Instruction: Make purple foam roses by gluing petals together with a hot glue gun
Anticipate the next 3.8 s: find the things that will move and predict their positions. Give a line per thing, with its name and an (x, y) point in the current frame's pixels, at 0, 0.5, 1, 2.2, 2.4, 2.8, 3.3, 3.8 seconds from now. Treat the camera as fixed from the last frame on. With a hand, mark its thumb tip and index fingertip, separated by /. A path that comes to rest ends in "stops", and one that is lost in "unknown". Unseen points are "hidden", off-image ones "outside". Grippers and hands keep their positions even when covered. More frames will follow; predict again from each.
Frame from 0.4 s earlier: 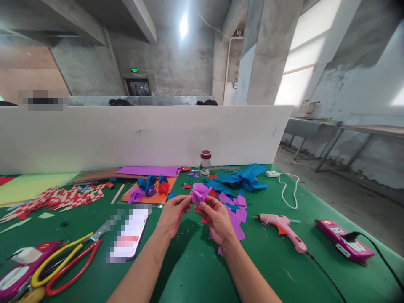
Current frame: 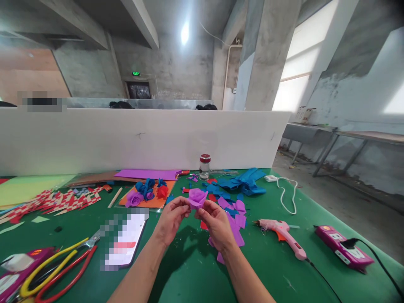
left hand: (190, 205)/(190, 206) (194, 207)/(192, 207) (195, 208)/(193, 206) (199, 209)/(198, 204) (198, 208)/(197, 203) (198, 207)/(196, 201) (199, 212)/(199, 201) (201, 214)/(198, 204)

